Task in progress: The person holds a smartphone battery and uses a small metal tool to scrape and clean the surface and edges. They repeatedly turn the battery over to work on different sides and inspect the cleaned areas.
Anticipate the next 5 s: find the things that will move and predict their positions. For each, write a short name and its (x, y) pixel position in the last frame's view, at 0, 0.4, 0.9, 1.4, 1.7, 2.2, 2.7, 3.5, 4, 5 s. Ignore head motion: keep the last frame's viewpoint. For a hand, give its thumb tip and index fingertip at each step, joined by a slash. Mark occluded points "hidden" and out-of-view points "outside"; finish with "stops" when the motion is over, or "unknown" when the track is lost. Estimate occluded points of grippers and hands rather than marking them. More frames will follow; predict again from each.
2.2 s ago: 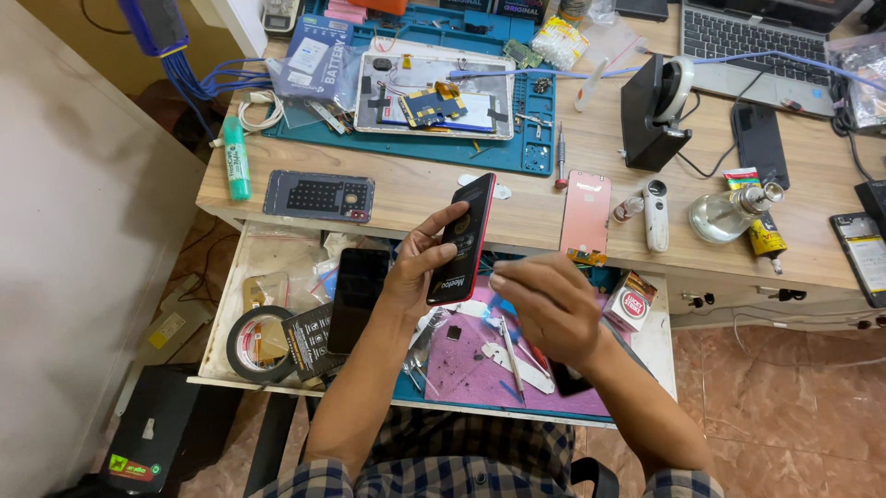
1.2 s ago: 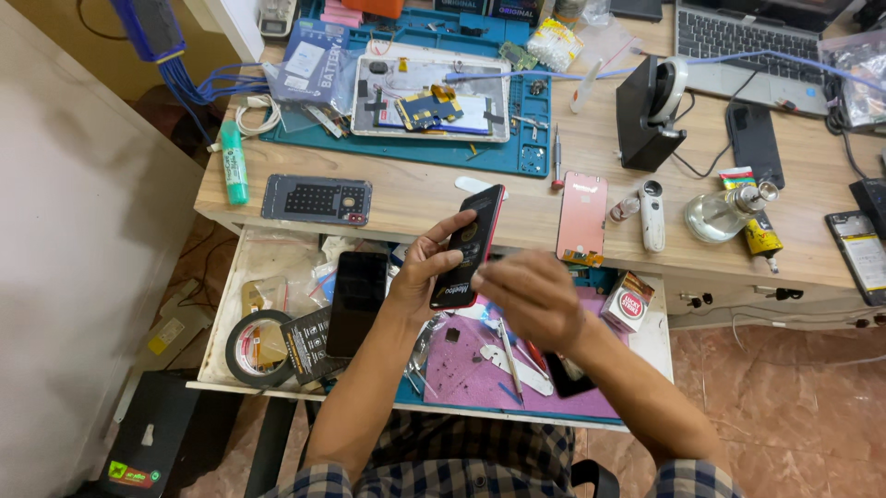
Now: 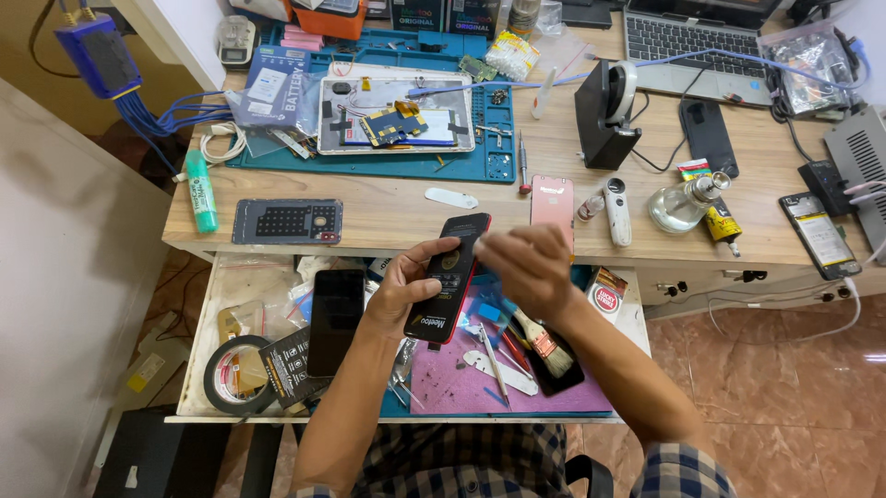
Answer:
red smartphone with black labelled screen: (447, 278) (451, 278) (452, 280) (448, 262) (448, 262) (492, 287) (509, 284) (498, 269) (492, 268) (482, 255)
small crumpled cleaning wad: (480, 245) (496, 220) (492, 228) (461, 296) (488, 328) hidden hidden (544, 259) (538, 256) (526, 244)
left hand: (440, 287)/(456, 243) (443, 288)/(460, 244) (445, 287)/(461, 244) (445, 273)/(453, 232) (442, 272)/(449, 229) (494, 310)/(501, 273) (505, 308)/(477, 233) (505, 268)/(508, 251) (501, 266)/(503, 250) (483, 263)/(485, 248)
right hand: (497, 254)/(477, 248) (506, 239)/(486, 235) (505, 239)/(483, 236) (476, 299)/(457, 297) (494, 323)/(481, 325) (514, 258)/(506, 250) (520, 250)/(516, 247) (511, 257)/(515, 232) (509, 255)/(512, 232) (516, 246)/(520, 227)

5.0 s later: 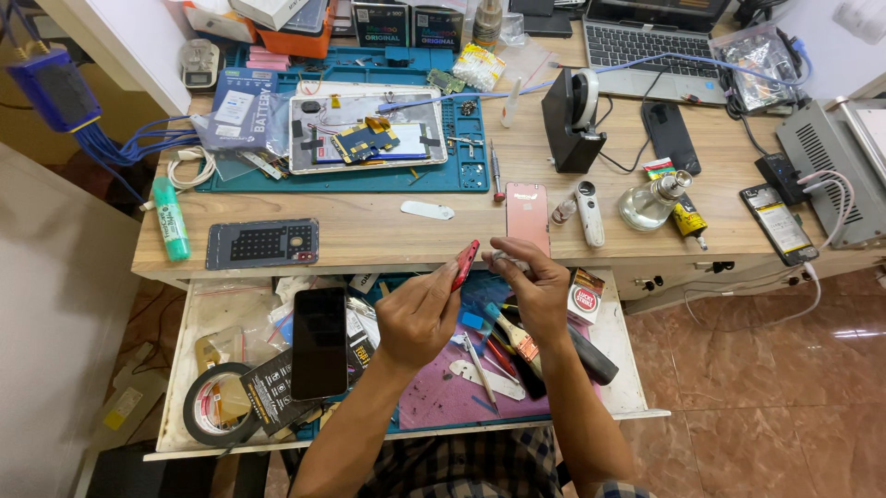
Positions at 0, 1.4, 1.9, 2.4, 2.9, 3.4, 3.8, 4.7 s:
red smartphone with black labelled screen: (461, 274) (462, 310) (442, 282) stops
small crumpled cleaning wad: (504, 259) hidden (506, 253) (469, 251) (459, 253) (436, 297) (480, 257) (459, 266)
left hand: (463, 281)/(463, 266) (459, 278)/(456, 267) (450, 280)/(444, 269) stops
right hand: (495, 261)/(496, 242) (467, 279)/(470, 298) (498, 255)/(506, 238) (469, 252)/(468, 242) (467, 257)/(457, 252) (448, 293)/(439, 291) (489, 262)/(483, 249) (474, 259)/(464, 258)

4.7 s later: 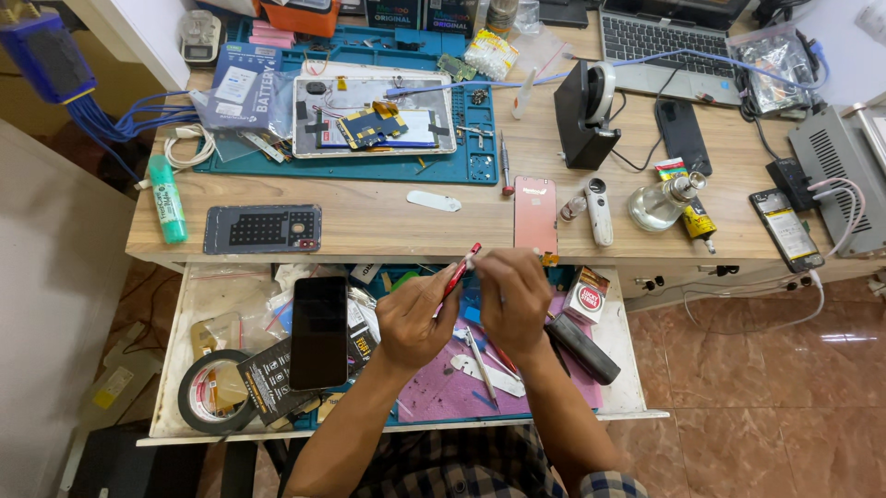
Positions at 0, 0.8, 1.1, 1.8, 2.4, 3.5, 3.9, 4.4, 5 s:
red smartphone with black labelled screen: (457, 277) (459, 279) (462, 279) (467, 281) (473, 291) (470, 321) (460, 313) (437, 257) (418, 235)
small crumpled cleaning wad: (471, 261) (464, 273) (508, 257) (514, 262) (508, 274) (533, 270) (542, 269) (494, 248) (469, 237)
left hand: (462, 284)/(459, 268) (461, 283)/(461, 269) (463, 285)/(460, 273) (467, 286)/(466, 275) (469, 295)/(470, 287) (471, 308)/(468, 293) (459, 292)/(453, 276) (441, 263)/(438, 248) (422, 221)/(418, 208)
right hand: (487, 256)/(476, 254) (479, 267)/(468, 268) (520, 253)/(511, 249) (519, 266)/(510, 262) (526, 280)/(509, 267) (493, 293)/(494, 290) (519, 267)/(523, 244) (485, 247)/(480, 229) (484, 227)/(464, 214)

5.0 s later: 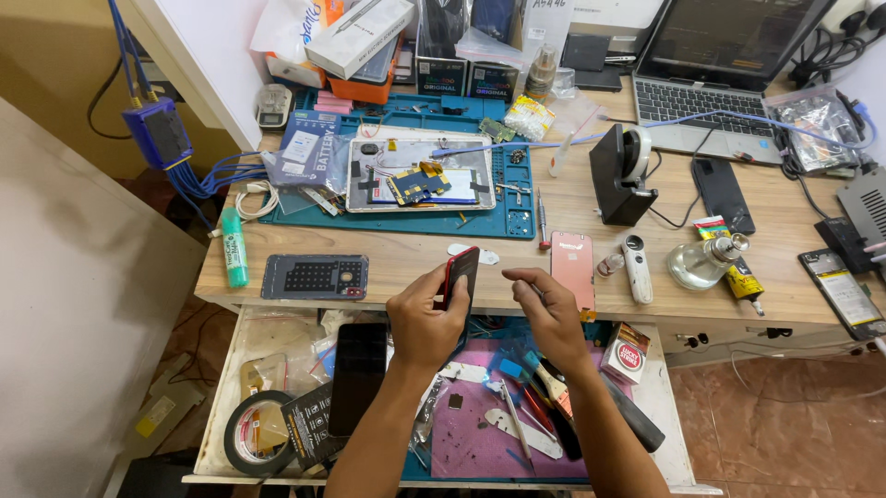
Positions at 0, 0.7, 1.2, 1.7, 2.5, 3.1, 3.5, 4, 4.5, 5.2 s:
red smartphone with black labelled screen: (460, 290) (468, 287) (471, 305) (474, 321) (478, 311) (482, 316) (522, 292) (544, 279) (528, 277) (512, 288)
small crumpled cleaning wad: (507, 293) (476, 280) (476, 286) (472, 293) (536, 299) (578, 304) (589, 293) (601, 295) (561, 266) (523, 274)
left hand: (464, 278)/(460, 265) (474, 283)/(472, 270) (477, 292)/(475, 278) (468, 292)/(467, 283) (481, 294)/(470, 278) (472, 272)/(473, 273) (520, 248)/(524, 250) (542, 243)/(546, 243) (532, 278)/(530, 269) (519, 293)/(517, 278)
right hand: (522, 284)/(503, 270) (482, 282)/(478, 269) (486, 281)/(478, 283) (480, 289)/(475, 293) (492, 305)/(482, 281) (563, 295)/(567, 271) (582, 296)/(587, 277) (592, 296)/(600, 290) (564, 271)/(567, 255) (532, 274)/(521, 268)

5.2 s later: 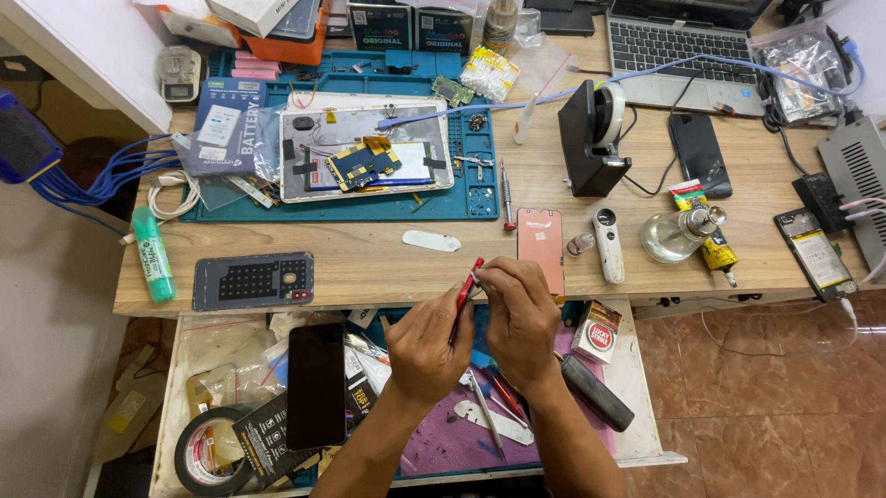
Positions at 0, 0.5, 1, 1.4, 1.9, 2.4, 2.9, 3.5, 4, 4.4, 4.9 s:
red smartphone with black labelled screen: (465, 295) (469, 298) (469, 297) (471, 301) (471, 299) (469, 303) (469, 302) (471, 308) (473, 314) stops
small crumpled cleaning wad: (476, 278) (510, 275) (483, 266) (485, 269) (471, 290) (466, 297) (468, 291) (467, 302) (483, 294) (460, 312) (468, 309)
left hand: (473, 299)/(469, 283) (472, 301)/(467, 286) (476, 299)/(470, 284) (476, 301)/(470, 288) (477, 300)/(473, 290) (477, 299)/(471, 289) (474, 302)/(470, 292) (477, 308)/(475, 297) stops
right hand: (487, 277)/(474, 271) (520, 273)/(523, 259) (496, 269)/(488, 260) (491, 277)/(484, 274) (482, 291)/(477, 287) (483, 287)/(475, 285) (484, 290)/(474, 289) (489, 309)/(468, 303) (499, 304)/(476, 296) (480, 315)/(461, 312) (480, 311)/(465, 310)

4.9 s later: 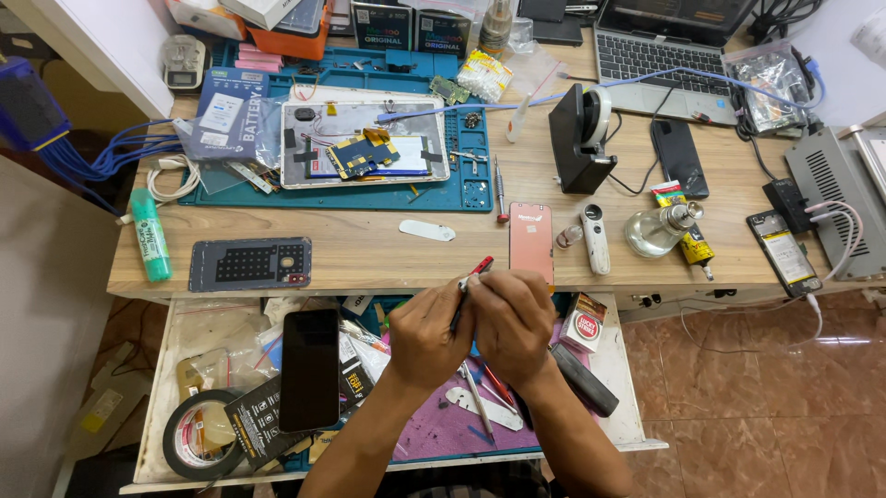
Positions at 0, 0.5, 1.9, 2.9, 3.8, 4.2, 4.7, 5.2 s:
red smartphone with black labelled screen: (468, 290) (471, 293) (482, 300) (463, 329) (521, 246) (531, 208) (520, 151) (505, 134)
small crumpled cleaning wad: (467, 282) (491, 263) (496, 265) (530, 279) (568, 268) (551, 264) (548, 264) (537, 264)
left hand: (473, 287)/(472, 278) (477, 295)/(474, 282) (480, 308)/(479, 295) (469, 276)/(476, 275) (542, 211)/(550, 224) (553, 177)/(553, 196) (534, 111)/(541, 128) (517, 88)/(521, 102)
right hand: (479, 284)/(464, 283) (501, 263)/(492, 259) (503, 270)/(495, 267) (536, 280)/(533, 276) (576, 273)/(570, 265) (558, 268)/(550, 264) (556, 266)/(548, 263) (544, 267)/(538, 265)

